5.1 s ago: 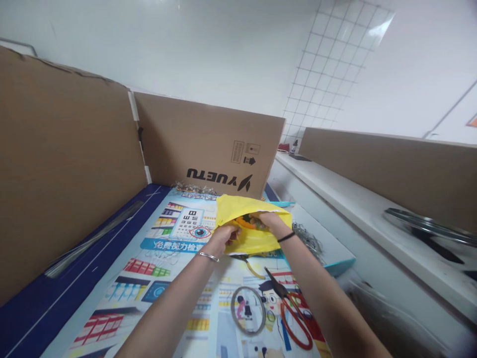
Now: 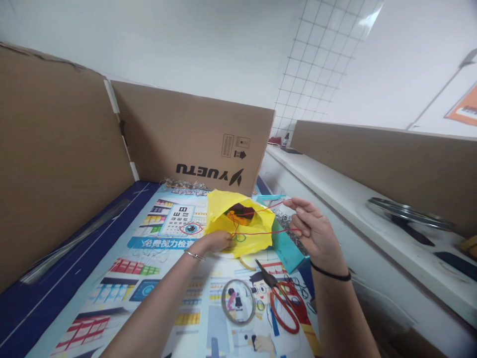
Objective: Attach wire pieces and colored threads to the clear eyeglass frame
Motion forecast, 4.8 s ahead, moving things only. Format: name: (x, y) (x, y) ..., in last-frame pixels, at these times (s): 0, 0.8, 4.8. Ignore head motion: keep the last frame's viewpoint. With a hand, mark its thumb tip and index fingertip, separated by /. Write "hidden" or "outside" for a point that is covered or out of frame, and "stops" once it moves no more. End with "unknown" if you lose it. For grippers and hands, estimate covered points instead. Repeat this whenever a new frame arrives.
left hand: (235, 245)/(228, 246) (235, 234)/(233, 236) unknown
right hand: (297, 211)/(292, 201) (300, 186)/(295, 181) (240, 216)/(241, 214)

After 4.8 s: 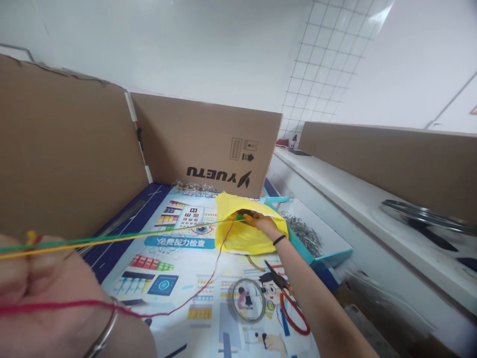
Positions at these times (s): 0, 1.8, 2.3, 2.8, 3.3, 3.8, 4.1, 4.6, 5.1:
red, yellow and green thread strands: hidden hidden hidden (215, 261) (240, 188) (243, 228) (237, 224) (227, 236) (227, 232)

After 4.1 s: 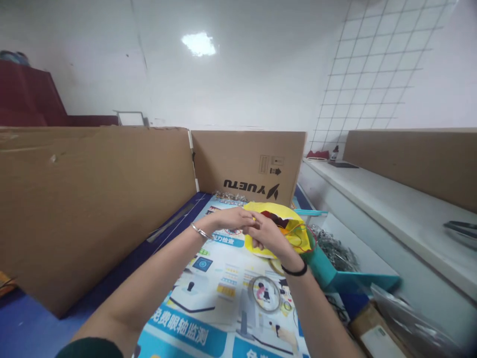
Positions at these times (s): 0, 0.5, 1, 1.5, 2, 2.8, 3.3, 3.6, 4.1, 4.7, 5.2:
red, yellow and green thread strands: (253, 220) (247, 229) (248, 227) (249, 229) (249, 231) (254, 239) (249, 238) (250, 240) (249, 240) (250, 239) (248, 234)
left hand: (256, 227)/(250, 234) (235, 224)/(235, 232) (239, 223)/(242, 230) (244, 230)/(244, 237) (246, 230)/(243, 237) (253, 244)/(251, 249) (250, 234)/(253, 243) (252, 240)/(254, 246) (252, 244)/(257, 244) (250, 237)/(253, 243) (246, 233)/(243, 241)
right hand: (244, 229)/(240, 216) (254, 230)/(256, 236) (252, 227)/(251, 230) (253, 229)/(253, 232) (255, 229)/(256, 233) (255, 230)/(257, 235) (250, 237)/(251, 243) (252, 238)/(252, 245) (253, 238)/(252, 243) (252, 236)/(252, 242) (253, 233)/(250, 231)

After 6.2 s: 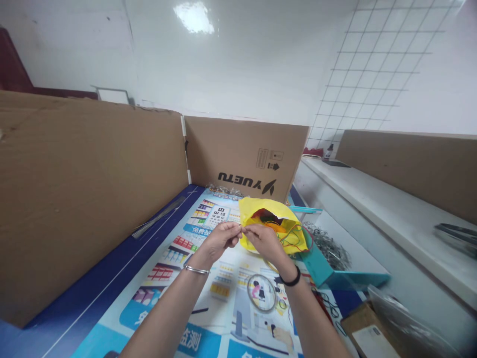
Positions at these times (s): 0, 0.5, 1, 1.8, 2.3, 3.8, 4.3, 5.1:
red, yellow and green thread strands: (244, 231) (244, 229) (241, 229) (245, 234) (244, 237) (244, 239) (245, 237) (256, 246)
left hand: (243, 227)/(243, 233) (242, 229)/(240, 237) (237, 222)/(240, 228) (247, 233)/(242, 238) (245, 233)/(241, 237) (243, 232)/(240, 235) (245, 236)/(245, 240) (239, 238)/(239, 240)
right hand: (246, 231)/(242, 236) (250, 227)/(247, 229) (244, 233)/(242, 238) (248, 234)/(247, 240) (248, 236)/(246, 242) (251, 237)/(249, 244) (249, 238)/(248, 244) (281, 240)/(277, 243)

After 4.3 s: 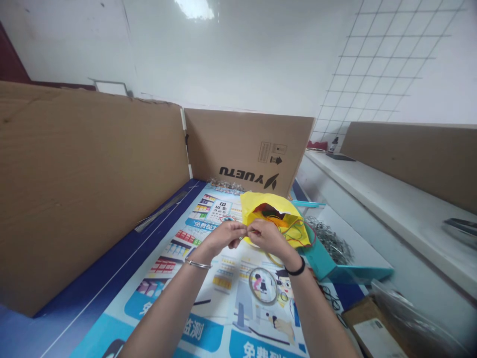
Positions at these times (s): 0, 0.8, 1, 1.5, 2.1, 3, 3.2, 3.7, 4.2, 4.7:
red, yellow and green thread strands: (247, 232) (258, 241) (259, 244) (259, 249) (265, 246) (273, 247) (273, 248) (273, 248) (275, 250) (280, 248)
red-handled scissors: hidden (301, 294) (301, 294) (303, 291) (274, 296) (280, 292) (282, 293) (283, 292) stops
left hand: (247, 230)/(247, 234) (241, 232)/(241, 234) (241, 231)/(241, 234) (245, 236)/(244, 239) (256, 241)/(251, 248) (263, 259)/(264, 265) (264, 259)/(265, 265) (265, 258)/(262, 263) (270, 256)/(264, 262) (277, 254)/(269, 262)
right hand: (251, 232)/(250, 238) (283, 234)/(280, 237) (300, 265)/(301, 274) (316, 306)/(306, 281) (260, 284)/(258, 288) (265, 277)/(266, 279) (267, 276)/(271, 286) (267, 277)/(273, 290) (275, 275)/(273, 289) (281, 274)/(272, 285)

